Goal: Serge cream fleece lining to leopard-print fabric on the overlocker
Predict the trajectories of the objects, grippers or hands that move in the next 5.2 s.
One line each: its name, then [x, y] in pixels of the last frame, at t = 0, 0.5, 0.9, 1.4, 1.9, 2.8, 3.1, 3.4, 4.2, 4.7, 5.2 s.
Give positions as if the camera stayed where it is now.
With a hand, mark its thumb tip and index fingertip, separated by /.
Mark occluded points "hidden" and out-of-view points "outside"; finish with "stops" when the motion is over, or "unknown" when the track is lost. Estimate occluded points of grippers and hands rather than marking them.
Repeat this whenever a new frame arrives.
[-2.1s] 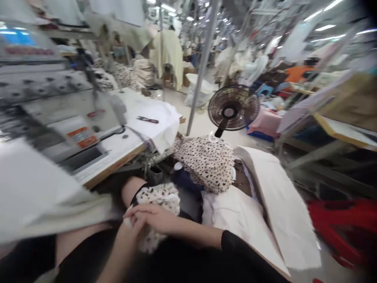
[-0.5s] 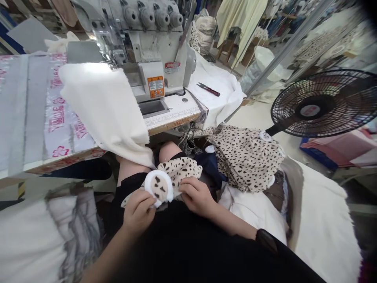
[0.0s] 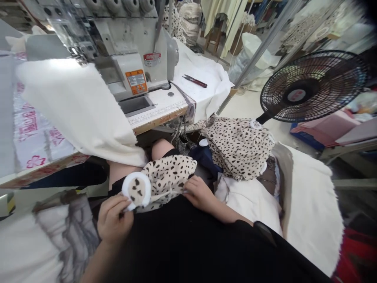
leopard-print fabric piece with white-trimmed ears: [161, 181] [162, 181] [155, 182] [158, 181] [159, 179] [184, 172] [158, 177] [18, 197] [77, 138] [75, 125] [74, 123]
left hand: [130, 201]/[131, 204] [126, 201]/[124, 202] [124, 201]/[122, 201] [126, 202]/[128, 202] [135, 197]/[139, 192] [129, 206]/[132, 210] outside/[33, 203] unknown
right hand: [184, 193]/[183, 190] [203, 187]/[194, 182] [185, 162]/[182, 154] [179, 181]/[174, 172] [152, 192]/[145, 187] [182, 144]/[173, 137] [181, 131]/[173, 128] [145, 202]/[144, 194] [109, 120]/[120, 123] [107, 142]/[121, 141] [108, 143]/[123, 145]

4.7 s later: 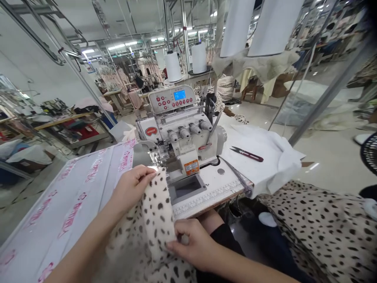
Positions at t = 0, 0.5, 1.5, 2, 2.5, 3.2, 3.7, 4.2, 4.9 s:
leopard-print fabric piece with white-trimmed ears: [150, 232] [149, 228] [155, 225] [156, 220] [152, 226] [148, 218] [146, 217] [127, 219] [127, 211]
left hand: [154, 174]/[155, 177] [156, 174]/[155, 177] [165, 182]/[164, 166] [154, 178]/[156, 173] [151, 166]/[151, 170] [144, 151]/[150, 149] [135, 148]/[133, 144] [82, 182]/[87, 174] [156, 268]/[148, 259]
right hand: [168, 248]/[180, 249] [169, 249]/[181, 251] [173, 228]/[188, 228] [174, 232]/[196, 231] [173, 228]/[192, 229] [166, 197]/[175, 206] [166, 194]/[172, 189] unknown

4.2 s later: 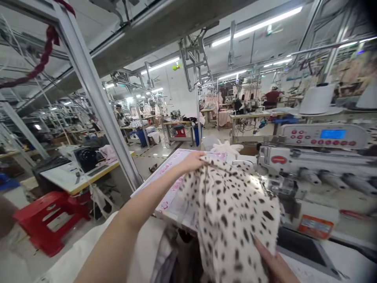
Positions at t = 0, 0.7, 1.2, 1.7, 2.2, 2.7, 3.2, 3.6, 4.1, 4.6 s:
leopard-print fabric piece with white-trimmed ears: [230, 212] [230, 206] [246, 201] [250, 216] [259, 218] [249, 213] [234, 228] [241, 246] [254, 261] [253, 260]
cream fleece lining piece: hidden [272, 271] [269, 259] [282, 275] [290, 280] [280, 266] outside outside outside outside
left hand: [212, 166]/[211, 163] [242, 277]/[243, 261] [241, 243]/[236, 228] outside outside [241, 273]/[249, 273] [200, 273]/[200, 253] outside outside outside

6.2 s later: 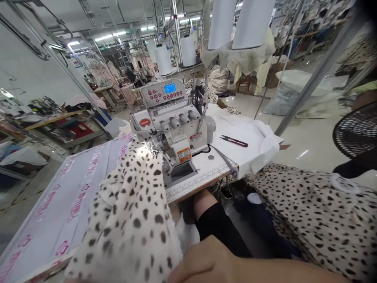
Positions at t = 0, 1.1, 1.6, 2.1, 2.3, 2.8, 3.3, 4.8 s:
leopard-print fabric piece with white-trimmed ears: [133, 216] [134, 185] [130, 175] [148, 166] [146, 157] [148, 158] [148, 167] [147, 170]
cream fleece lining piece: [183, 236] [174, 222] [169, 210] hidden hidden hidden [165, 201] [164, 200]
right hand: outside [190, 212]/[187, 222] [173, 195]/[169, 201] [167, 198]/[166, 202] [165, 201]/[163, 204] [167, 199]/[162, 204] [173, 194]/[169, 200] [170, 187]/[164, 192]

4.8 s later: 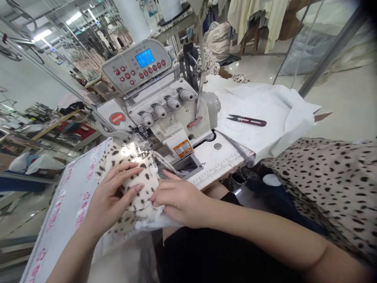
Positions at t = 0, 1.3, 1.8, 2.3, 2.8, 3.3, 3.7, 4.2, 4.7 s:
leopard-print fabric piece with white-trimmed ears: [131, 185] [127, 179] [128, 179] [124, 182] [121, 179] [116, 182] [119, 176] [120, 179] [113, 173]
cream fleece lining piece: [158, 222] [169, 212] [174, 214] [171, 213] [165, 210] [160, 206] [162, 203] [167, 203] [157, 205]
left hand: [139, 185]/[142, 171] [138, 181]/[131, 166] [129, 177]/[138, 164] [130, 177]/[142, 167] [127, 173]/[140, 162] [124, 162]/[134, 159] [133, 203]/[126, 198] [131, 204]/[129, 198] [97, 213]/[95, 214]
right hand: [165, 202]/[157, 211] [158, 191]/[158, 197] [152, 193]/[155, 197] [159, 183]/[154, 191] [157, 176]/[150, 184] [154, 167]/[146, 169] [155, 187]/[158, 183] [155, 190]/[163, 192] [145, 200]/[147, 203]

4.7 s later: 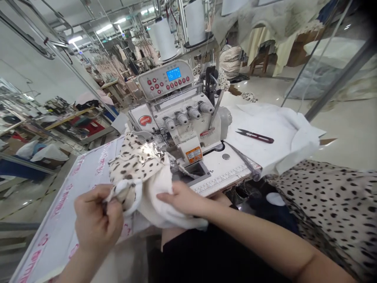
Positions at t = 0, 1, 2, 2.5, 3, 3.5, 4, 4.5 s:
leopard-print fabric piece with white-trimmed ears: [134, 167] [146, 177] [148, 193] [140, 176] [137, 173] [140, 167] [137, 164] [133, 166]
cream fleece lining piece: [167, 203] [179, 219] [179, 223] [184, 215] [178, 204] [180, 211] [180, 208] [175, 201]
left hand: [119, 200]/[116, 201] [169, 215]/[170, 200] [160, 171]/[163, 167] [167, 195]/[169, 182] [151, 201]/[153, 195] [160, 188]/[165, 176] [159, 185]/[168, 174] [159, 178]/[157, 165]
right hand: [157, 197]/[158, 200] [176, 194]/[175, 204] [173, 215]/[182, 213] [174, 192]/[174, 197] [177, 196]/[177, 176] [172, 202]/[178, 203] [175, 197]/[183, 201] [170, 198]/[172, 192]

